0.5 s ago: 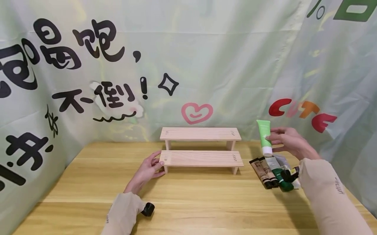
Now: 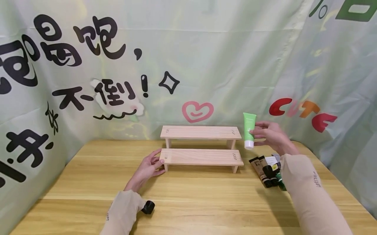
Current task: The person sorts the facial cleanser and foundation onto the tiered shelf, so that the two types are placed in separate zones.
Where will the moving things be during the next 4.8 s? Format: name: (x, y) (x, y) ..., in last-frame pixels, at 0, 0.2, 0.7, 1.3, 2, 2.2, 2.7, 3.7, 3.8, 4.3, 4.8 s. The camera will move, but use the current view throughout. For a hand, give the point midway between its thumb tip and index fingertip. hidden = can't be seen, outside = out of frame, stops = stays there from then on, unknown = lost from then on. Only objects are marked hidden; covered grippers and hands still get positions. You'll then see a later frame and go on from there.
light green cleanser tube: (249, 130) (243, 126) (224, 120) (205, 116) (191, 115) (189, 114) (180, 114) stops
right hand: (255, 127) (249, 124) (230, 119) (211, 116) (196, 114) (194, 113) (184, 115) (204, 116) (207, 116) (223, 116) (243, 122)

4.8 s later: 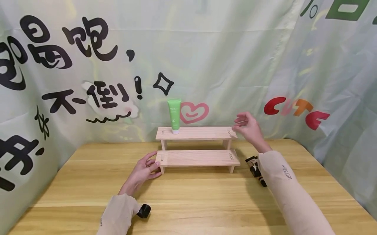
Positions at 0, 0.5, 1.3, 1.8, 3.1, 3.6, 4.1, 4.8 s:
lavender gray cleanser tube: (283, 168) (283, 168) (283, 168) (283, 168) (283, 168) (283, 168) (278, 157) (270, 140)
right hand: (238, 121) (254, 127) (273, 141) (283, 151) (288, 164) (287, 167) unknown

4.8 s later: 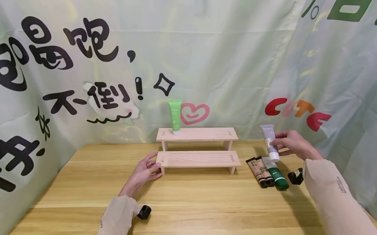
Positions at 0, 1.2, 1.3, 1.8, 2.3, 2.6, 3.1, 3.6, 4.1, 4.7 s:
lavender gray cleanser tube: (270, 142) (241, 126) (239, 125) (228, 119) (217, 115) (211, 113) (203, 116) stops
right hand: (277, 140) (245, 124) (243, 124) (233, 119) (222, 116) (216, 114) (208, 117) (207, 118) (220, 119) (245, 124)

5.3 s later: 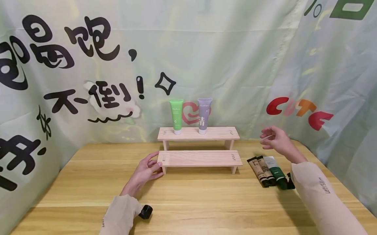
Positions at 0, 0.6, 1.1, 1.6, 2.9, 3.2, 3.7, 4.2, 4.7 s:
white and dark green cleanser tube: (276, 172) (276, 172) (276, 172) (278, 173) (262, 138) (254, 129) (243, 121) (234, 117) (227, 117)
right hand: (264, 137) (278, 153) (281, 158) (279, 165) (268, 132) (261, 123) (250, 116) (241, 113) (234, 114)

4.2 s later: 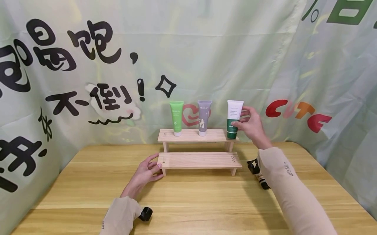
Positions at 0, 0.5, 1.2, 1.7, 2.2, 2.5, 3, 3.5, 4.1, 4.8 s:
white and dark green cleanser tube: (233, 119) (226, 119) stops
beige foundation tube with black cap: (266, 173) (266, 173) (266, 173) (266, 173) (266, 173) (266, 173) (266, 173) (266, 170) (258, 158) (246, 152)
right hand: (241, 115) (234, 116) (234, 120) (252, 132) (261, 148) (267, 156) (269, 164) (270, 166) (263, 153) (249, 148)

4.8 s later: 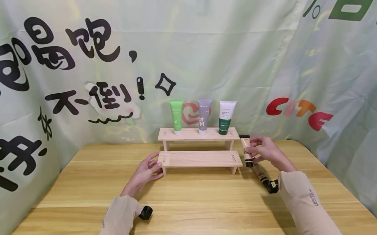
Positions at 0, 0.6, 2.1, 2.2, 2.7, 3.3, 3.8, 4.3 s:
beige foundation tube with black cap: (247, 150) (231, 146) (185, 145) (183, 145) stops
right hand: (250, 146) (235, 142) (190, 144) (188, 144) (186, 147) (211, 144) (235, 145) (255, 151)

